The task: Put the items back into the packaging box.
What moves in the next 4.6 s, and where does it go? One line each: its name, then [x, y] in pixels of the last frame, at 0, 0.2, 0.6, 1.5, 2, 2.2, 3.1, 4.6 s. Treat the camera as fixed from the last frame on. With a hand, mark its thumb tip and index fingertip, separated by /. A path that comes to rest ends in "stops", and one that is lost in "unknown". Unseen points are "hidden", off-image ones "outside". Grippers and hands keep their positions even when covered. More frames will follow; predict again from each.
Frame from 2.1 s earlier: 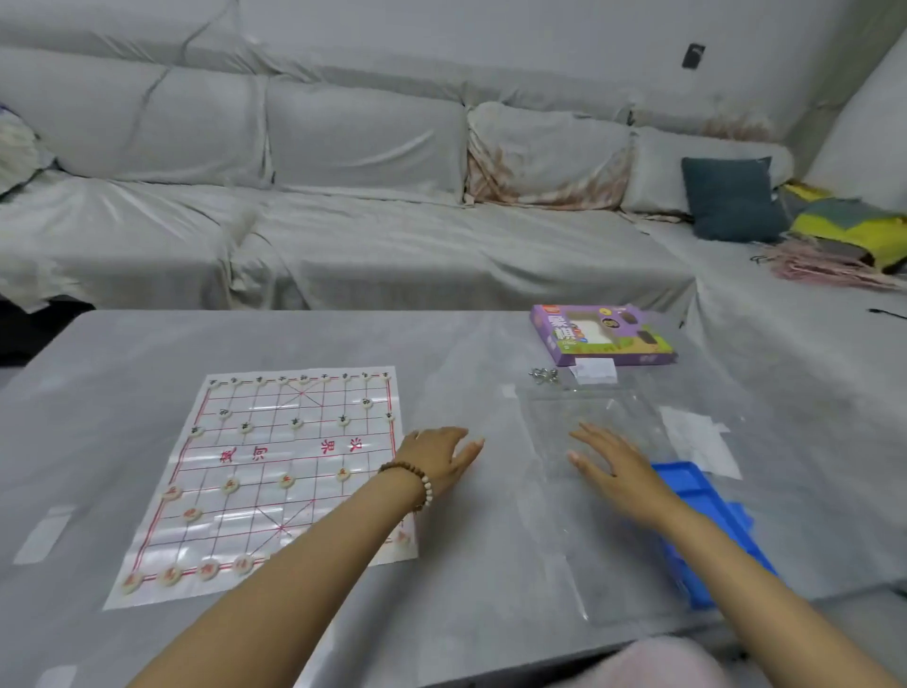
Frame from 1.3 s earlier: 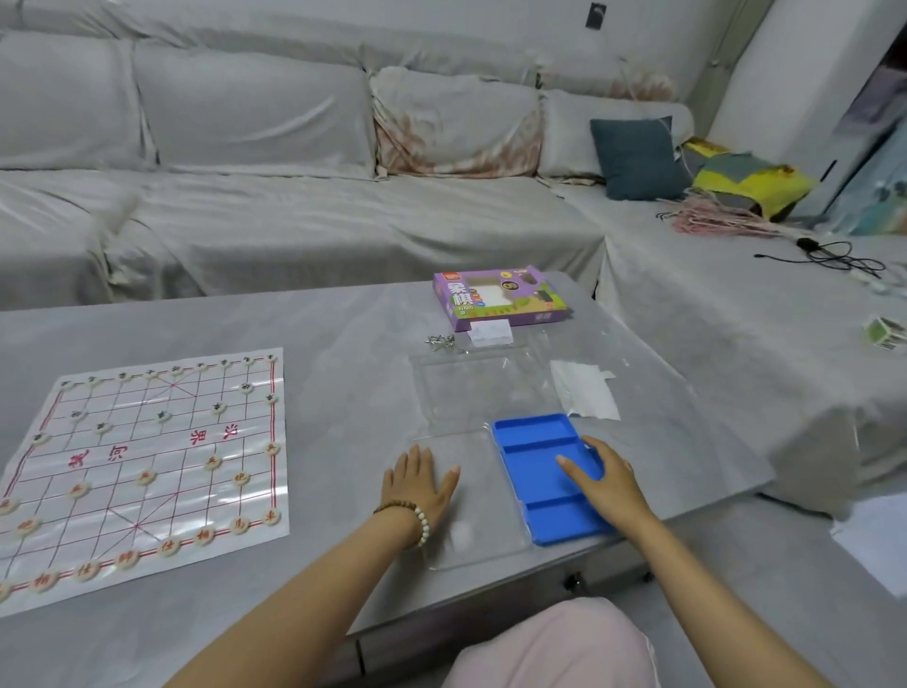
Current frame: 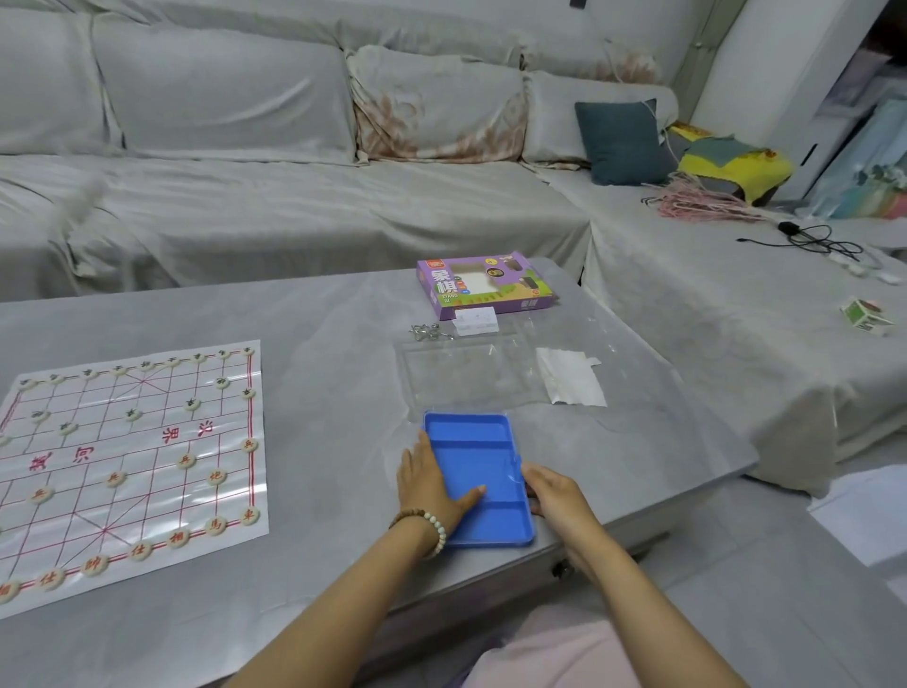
blue plastic case with clear lid: [478, 477] [475, 462] [462, 469] [407, 376] [393, 356] [394, 357] [496, 356] [414, 449]
clear plastic insert tray: [471, 370] [471, 370] [471, 370] [471, 370] [471, 370] [471, 370] [424, 359] [422, 538]
small white paper leaflet: [476, 321] [476, 321] [476, 321] [476, 321] [469, 320] [464, 312] [446, 359] [373, 501]
left hand: [487, 480]/[419, 428] [459, 450]/[417, 410] [450, 451]/[417, 404] [399, 364]/[366, 342] [381, 345]/[355, 332] [383, 346]/[356, 335] [438, 358]/[441, 359] [342, 420]/[341, 398]
right hand: [522, 466]/[505, 468] [517, 459]/[513, 453] [492, 471]/[481, 462] [479, 335]/[481, 336] [476, 306]/[478, 308] [479, 297]/[475, 298] [522, 337]/[518, 344] [448, 412]/[445, 408]

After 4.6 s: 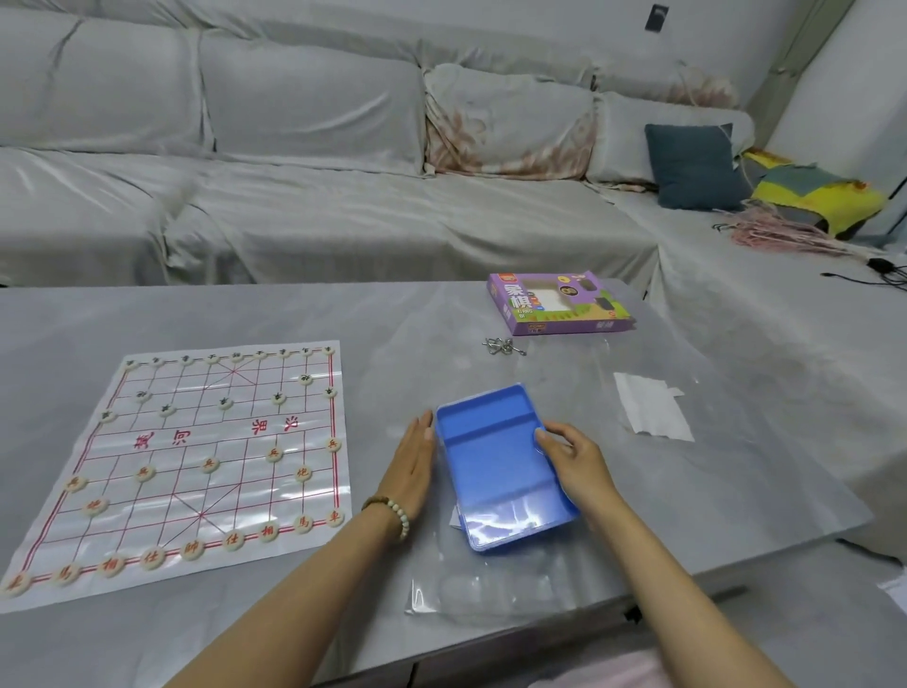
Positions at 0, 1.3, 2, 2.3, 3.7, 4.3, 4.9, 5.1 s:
blue plastic case with clear lid: [503, 467] [488, 474] stops
clear plastic insert tray: [493, 560] [489, 519] stops
interlocked metal ring puzzle: [500, 346] [500, 346] [487, 348] [506, 368] [528, 562] stops
left hand: [432, 429]/[426, 406] [459, 437]/[450, 404] [466, 395]/[450, 383] [462, 397]/[449, 381] [459, 427]/[450, 402] [461, 408]/[457, 387] [451, 435]/[443, 405] [455, 430]/[446, 400]
right hand: [537, 431]/[532, 427] [512, 423]/[522, 402] [482, 347]/[483, 341] [498, 351]/[498, 349] [518, 401]/[535, 382] [499, 383]/[505, 376] [520, 374]/[523, 368] [514, 385]/[524, 378]

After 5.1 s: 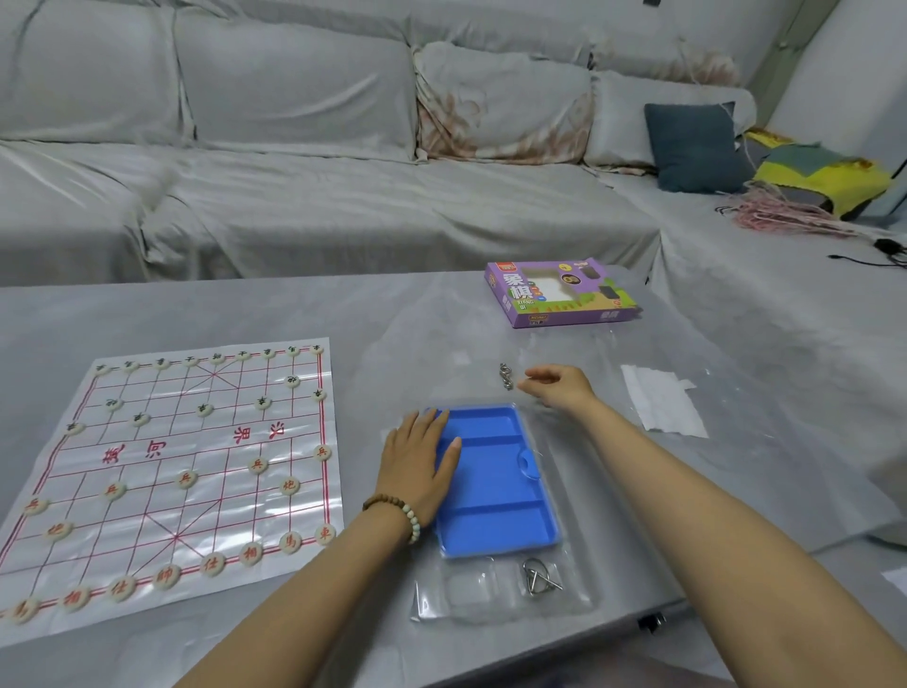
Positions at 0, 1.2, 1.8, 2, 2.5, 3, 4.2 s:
blue plastic case with clear lid: [490, 479] [490, 479] [490, 479] [490, 479] [490, 479] [487, 479] [616, 371]
clear plastic insert tray: [497, 539] [497, 539] [497, 539] [497, 539] [497, 539] [494, 527] [607, 406]
interlocked metal ring puzzle: [539, 577] [539, 577] [539, 577] [539, 577] [539, 577] [536, 568] [625, 449]
metal wire puzzle piece: [505, 370] [507, 383] [477, 413] [443, 479] [483, 578] [477, 583] [571, 420]
metal wire puzzle piece: [507, 383] [542, 383] [512, 440] [476, 555] [480, 590] [461, 582] [575, 421]
left hand: [455, 435]/[444, 402] [500, 382]/[495, 381] [464, 422]/[466, 424] [436, 481]/[435, 486] [474, 562]/[467, 562] [462, 515]/[404, 474] [547, 320]/[536, 304]
right hand: [517, 383]/[527, 374] [543, 373]/[547, 370] [525, 428]/[523, 422] [479, 533]/[492, 527] [532, 513]/[532, 514] [541, 514]/[551, 523] [651, 402]/[669, 382]

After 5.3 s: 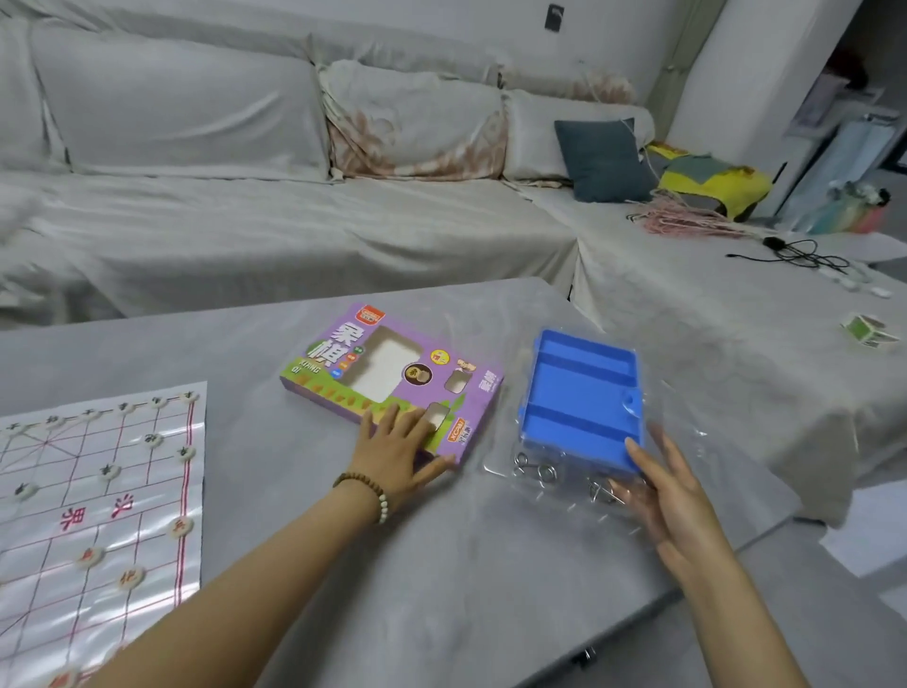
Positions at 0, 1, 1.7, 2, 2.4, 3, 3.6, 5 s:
blue plastic case with clear lid: [584, 399] [583, 555] [493, 590] [487, 596] [491, 585] [479, 581] [503, 562] [595, 525]
clear plastic insert tray: [578, 443] [598, 608] [511, 638] [511, 644] [516, 630] [507, 622] [526, 601] [612, 570]
purple chess packaging box: [394, 380] [362, 434] [358, 434] [357, 430] [354, 425] [353, 426] [354, 427] [344, 430]
interlocked metal ring puzzle: [608, 491] [668, 671] [591, 684] [597, 682] [606, 659] [602, 649] [613, 631] [698, 630]
metal wire puzzle piece: [530, 470] outside outside outside outside outside outside [617, 676]
metal wire puzzle piece: [541, 468] outside outside outside outside outside [555, 684] [627, 655]
left hand: [456, 461]/[432, 423] [382, 464]/[378, 424] [364, 481]/[363, 435] [355, 473]/[360, 434] [344, 467]/[357, 434] [337, 461]/[356, 431] [348, 462]/[358, 431] [429, 440]/[433, 418]
right hand: [615, 450]/[637, 414] [659, 609]/[644, 543] [559, 621]/[554, 545] [570, 620]/[546, 543] [575, 609]/[541, 542] [564, 596]/[528, 537] [570, 583]/[550, 521] [669, 567]/[650, 503]

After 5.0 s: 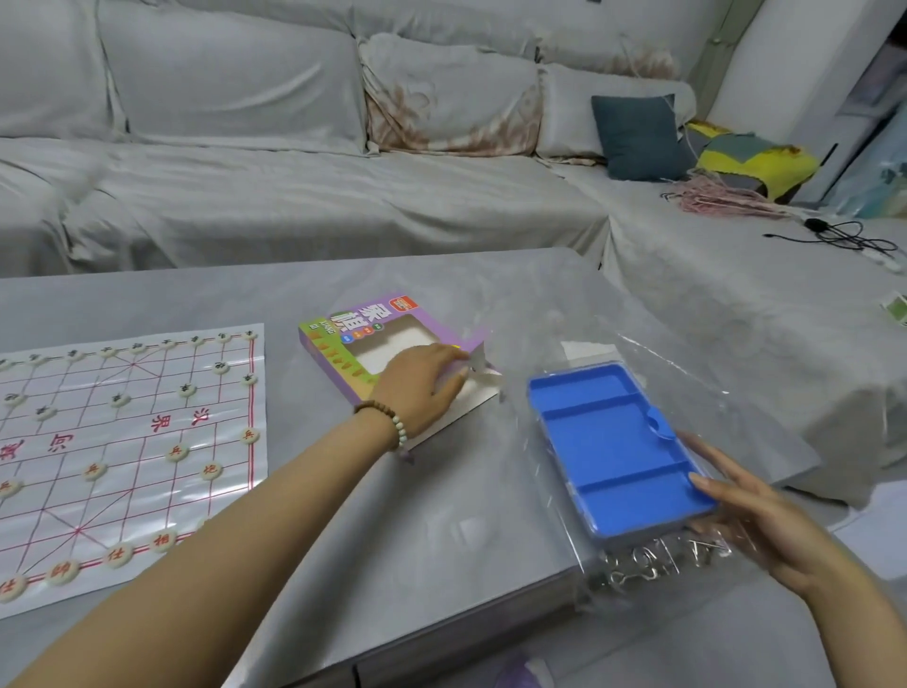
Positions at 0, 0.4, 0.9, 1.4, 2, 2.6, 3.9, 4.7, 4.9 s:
blue plastic case with clear lid: [616, 448] [650, 452] [655, 451] [582, 484] [504, 488] [498, 482] [460, 378] [430, 398] [429, 398]
clear plastic insert tray: [631, 489] [663, 487] [669, 486] [600, 520] [526, 529] [520, 524] [474, 467] hidden hidden
purple chess packaging box: [393, 357] [393, 360] [395, 356] [395, 361] [397, 365] [397, 371] [447, 418] [447, 440] [445, 438]
interlocked metal ring puzzle: [707, 546] [738, 552] [737, 545] [683, 572] [600, 562] [595, 559] [505, 447] [489, 462] [488, 462]
metal wire puzzle piece: [631, 576] [656, 576] [665, 571] [618, 620] [539, 619] [536, 613] hidden hidden hidden
metal wire puzzle piece: [641, 557] [667, 560] [675, 555] [625, 599] [544, 595] [543, 591] hidden hidden hidden
left hand: [469, 367]/[470, 355] [501, 392]/[507, 360] [507, 377]/[500, 369] [466, 384]/[465, 325] [406, 358]/[402, 389] [411, 361]/[384, 386] [465, 393]/[432, 421] [433, 532]/[394, 428] [419, 530]/[361, 455]
right hand: [684, 484]/[669, 434] [719, 498]/[694, 444] [734, 497]/[700, 442] [650, 500]/[636, 451] [572, 498]/[554, 457] [559, 494]/[546, 451] [506, 458]/[542, 430] [545, 460]/[528, 476] [520, 461]/[517, 472]

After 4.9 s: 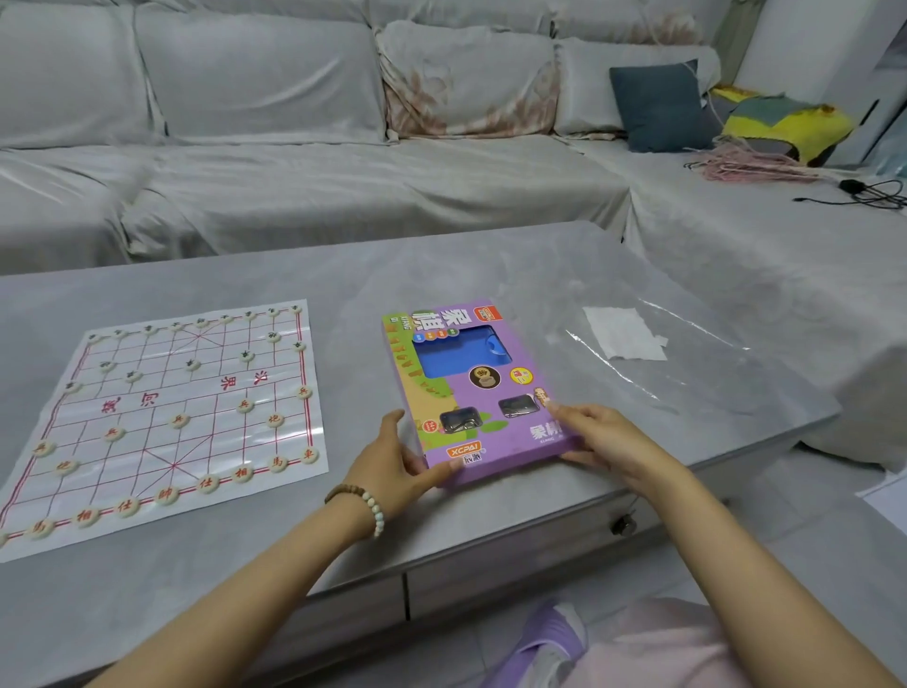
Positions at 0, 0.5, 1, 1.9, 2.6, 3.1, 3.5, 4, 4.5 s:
blue plastic case with clear lid: [462, 350] [461, 345] [465, 345] [476, 375] [464, 384] stops
interlocked metal ring puzzle: [517, 406] [512, 400] [534, 387] [564, 375] [559, 360] stops
left hand: [458, 462]/[404, 403] [446, 415]/[405, 400] [523, 420]/[468, 376] [420, 356]/[389, 368] [403, 377]/[390, 387] stops
right hand: [546, 404]/[544, 417] [535, 426]/[552, 412] [551, 403]/[579, 394] [575, 380]/[566, 378] [576, 369]/[568, 366] [584, 360]/[566, 371] [575, 354]/[563, 356] [575, 355]/[559, 359] [580, 351]/[580, 339]

